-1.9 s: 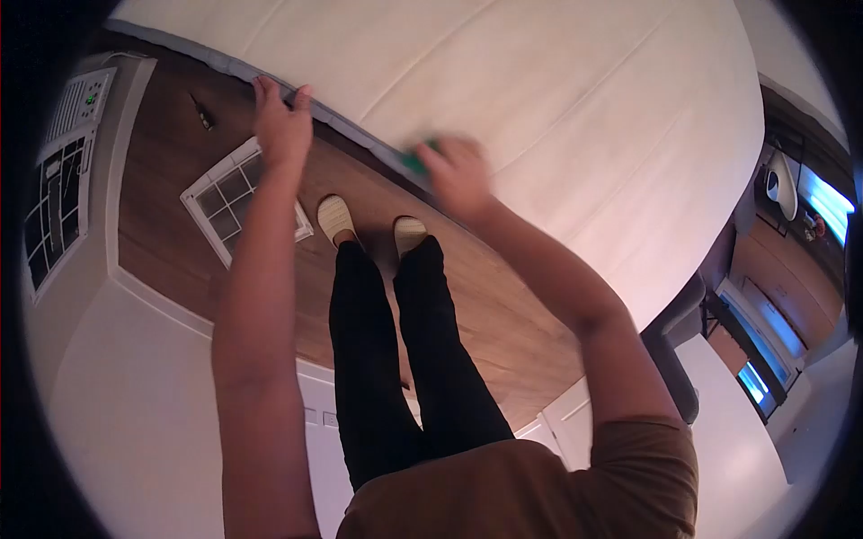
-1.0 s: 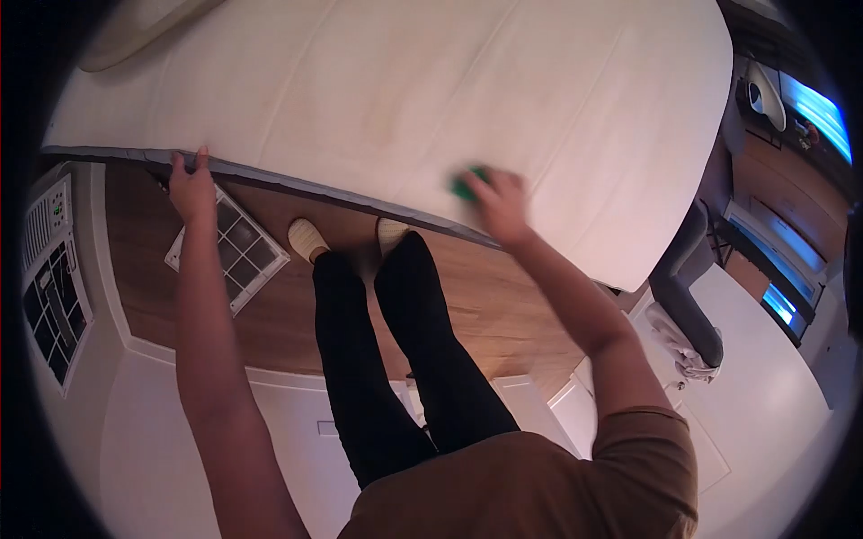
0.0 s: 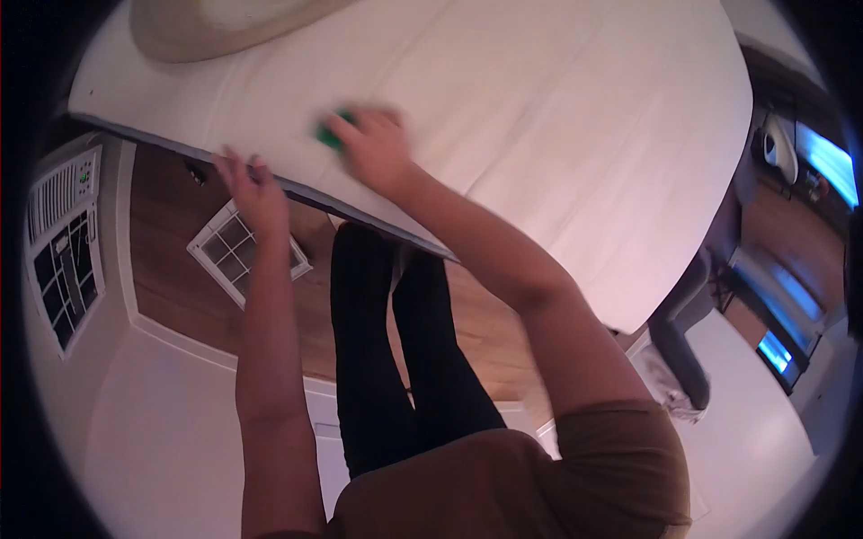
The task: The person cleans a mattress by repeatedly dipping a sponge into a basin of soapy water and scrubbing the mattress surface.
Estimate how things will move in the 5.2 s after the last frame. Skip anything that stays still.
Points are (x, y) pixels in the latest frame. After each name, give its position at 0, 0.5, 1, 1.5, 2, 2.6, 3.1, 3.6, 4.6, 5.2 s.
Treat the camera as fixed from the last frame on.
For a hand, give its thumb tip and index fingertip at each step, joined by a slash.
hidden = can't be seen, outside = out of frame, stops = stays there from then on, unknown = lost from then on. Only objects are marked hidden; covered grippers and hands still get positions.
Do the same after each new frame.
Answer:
green sponge: (336, 129) (278, 159) (290, 155) (270, 139) (313, 158) (339, 108) (505, 94) outside (300, 72) (379, 93)
left hand: (258, 157)/(226, 151) (256, 169)/(247, 134) (238, 154)/(231, 121) (238, 152)/(232, 120) (239, 156)/(231, 120) (241, 155)/(233, 120) (238, 160)/(231, 121) (244, 161)/(232, 123) (235, 160)/(230, 124) (308, 147)/(290, 119)
right hand: (350, 144)/(332, 125) (294, 168)/(277, 154) (314, 162)/(291, 149) (284, 139)/(264, 132) (325, 169)/(306, 156) (350, 117)/(337, 102) (510, 121)/(502, 62) outside (321, 88)/(311, 73) (392, 108)/(380, 92)

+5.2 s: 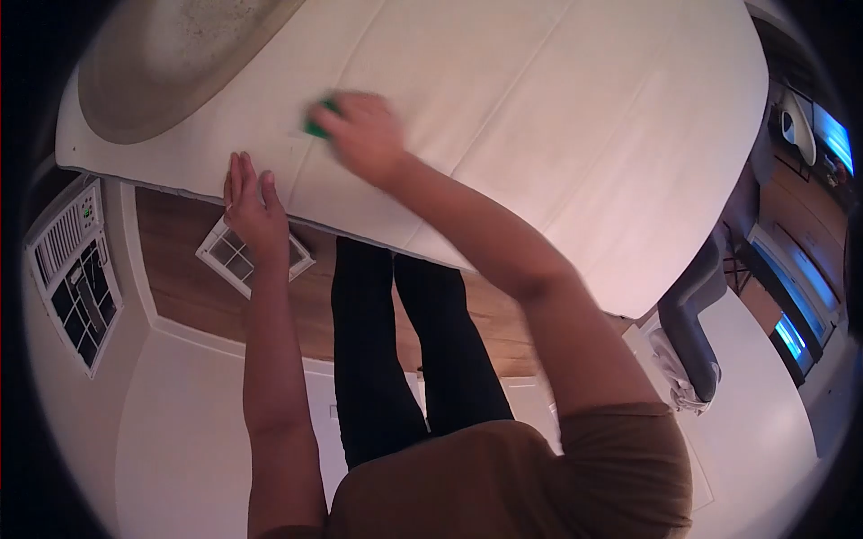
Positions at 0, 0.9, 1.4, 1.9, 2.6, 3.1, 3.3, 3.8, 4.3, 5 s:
green sponge: (322, 119) (370, 181) (434, 213) (512, 250) (449, 183) (580, 251) (389, 189) (505, 256) (540, 282) (496, 263)
left hand: (268, 179)/(246, 157) (240, 200)/(228, 154) (243, 220)/(224, 181) (252, 215)/(238, 179) (275, 220)/(261, 183) (284, 217)/(267, 183) (292, 239)/(270, 212) (323, 262)/(289, 242) (335, 307)/(303, 293) (452, 295)/(429, 278)
right hand: (339, 130)/(323, 118) (378, 192)/(366, 180) (435, 220)/(422, 206) (511, 256)/(503, 243) (452, 195)/(446, 184) (576, 257)/(578, 242) (396, 202)/(385, 193) (504, 269)/(500, 256) (541, 288)/(537, 277) (498, 273)/(495, 264)

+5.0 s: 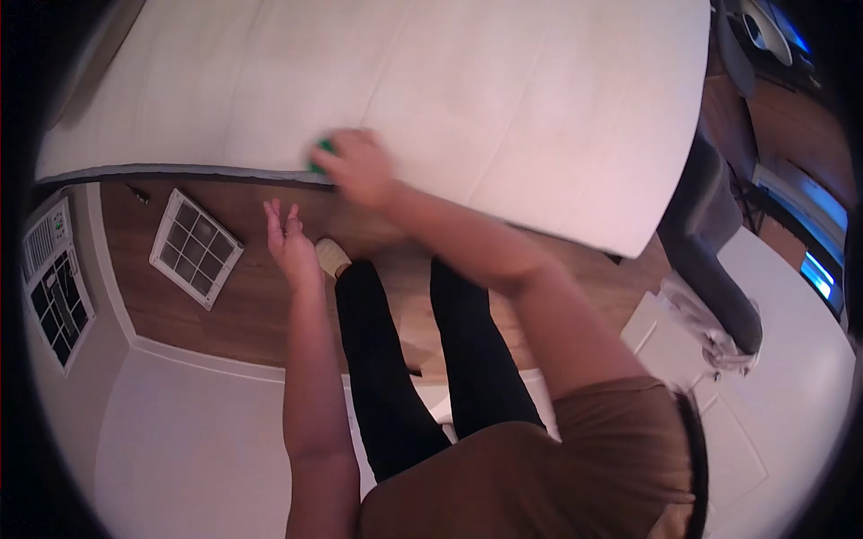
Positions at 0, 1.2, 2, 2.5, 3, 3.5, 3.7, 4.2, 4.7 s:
green sponge: (324, 155) (358, 67) (686, 95) hidden hidden outside (397, 32) (278, 45) (190, 53)
left hand: (287, 214)/(263, 201) (343, 185)/(296, 186) unknown
right hand: (335, 171)/(320, 156) (381, 80)/(366, 69) (687, 113)/(701, 73) unknown

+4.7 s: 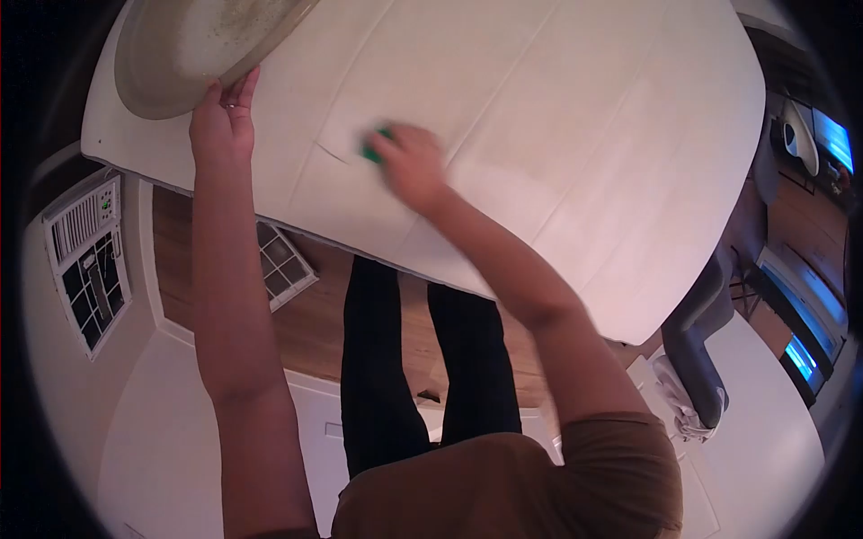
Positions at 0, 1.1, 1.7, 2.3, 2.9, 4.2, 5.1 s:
green sponge: (379, 144) (281, 70) (287, 88) (294, 105) (537, 193) (547, 254) (649, 308)
beige plastic basin: (205, 34) outside outside outside (301, 30) (570, 230) (579, 242)
left hand: (213, 78)/(215, 67) (221, 60)/(229, 50) (224, 61)/(232, 56) (221, 67)/(231, 61) (260, 117)/(266, 109) (482, 259)/(473, 242) (504, 256)/(494, 240)
right hand: (395, 157)/(386, 141) (285, 81)/(278, 72) (297, 66)/(288, 55) (297, 119)/(292, 110) (543, 204)/(537, 195) (554, 257)/(548, 244) (652, 311)/(655, 301)

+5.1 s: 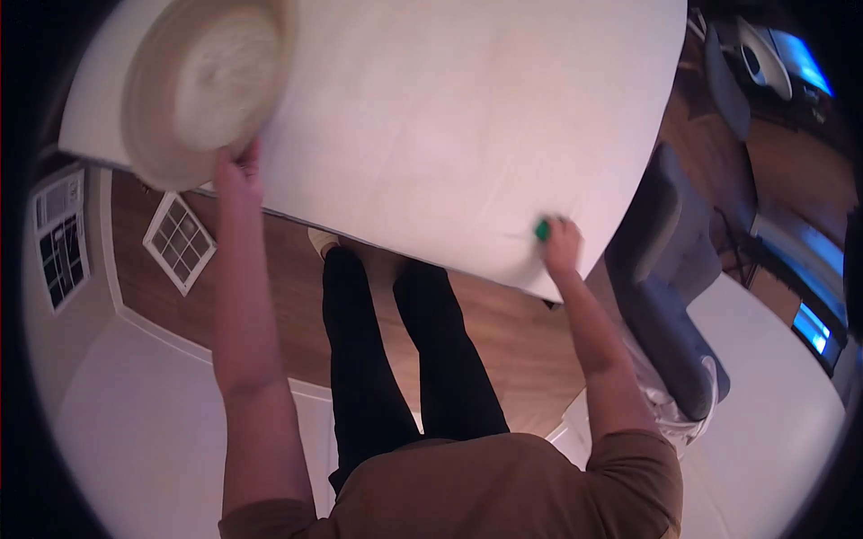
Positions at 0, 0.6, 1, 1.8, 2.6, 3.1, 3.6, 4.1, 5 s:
green sponge: (545, 230) (332, 42) (345, 49) (557, 244) (478, 211) (569, 248) (474, 234) (371, 233) (556, 277)
beige plastic basin: (209, 84) (250, 65) (282, 35) (420, 127) stops
left hand: (223, 142)/(228, 136) (298, 153)/(269, 150) (314, 125)/(269, 126) (307, 136)/(277, 141) (326, 226)/(293, 217) (323, 237)/(302, 205) (323, 246)/(292, 212) (317, 239)/(288, 211) (381, 246)/(358, 218)
right hand: (552, 235)/(549, 217) (340, 59)/(332, 29) (358, 53)/(354, 22) (563, 256)/(560, 233) (486, 215)/(475, 204) (576, 256)/(571, 238) (482, 239)/(470, 224) (383, 241)/(373, 233) (556, 283)/(552, 270)

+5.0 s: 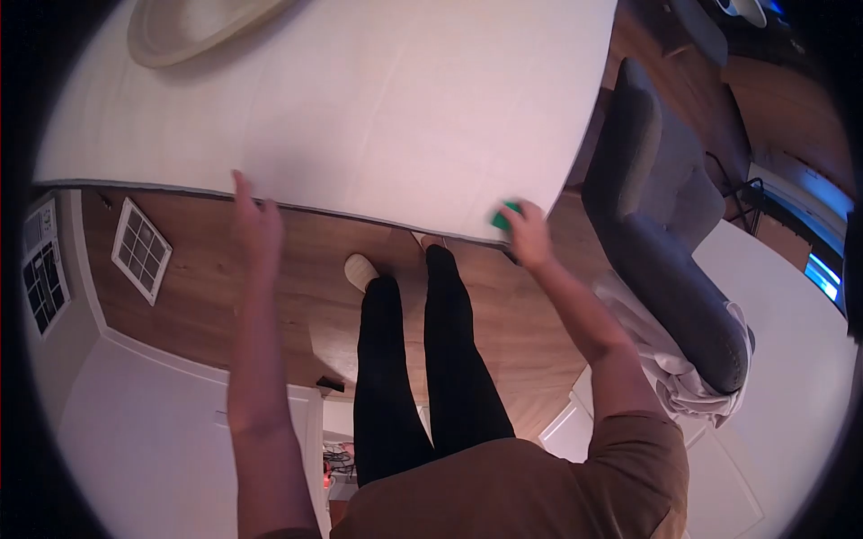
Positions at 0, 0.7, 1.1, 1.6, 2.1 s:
green sponge: (507, 217) (395, 126) (543, 174) (409, 97) outside
left hand: (265, 198)/(236, 170) (323, 203)/(290, 161) (327, 201)/(297, 158) (321, 196)/(283, 159) (179, 41)/(192, 59)
right hand: (508, 225)/(499, 209) (405, 135)/(390, 122) (538, 178)/(529, 162) (422, 103)/(407, 92) unknown

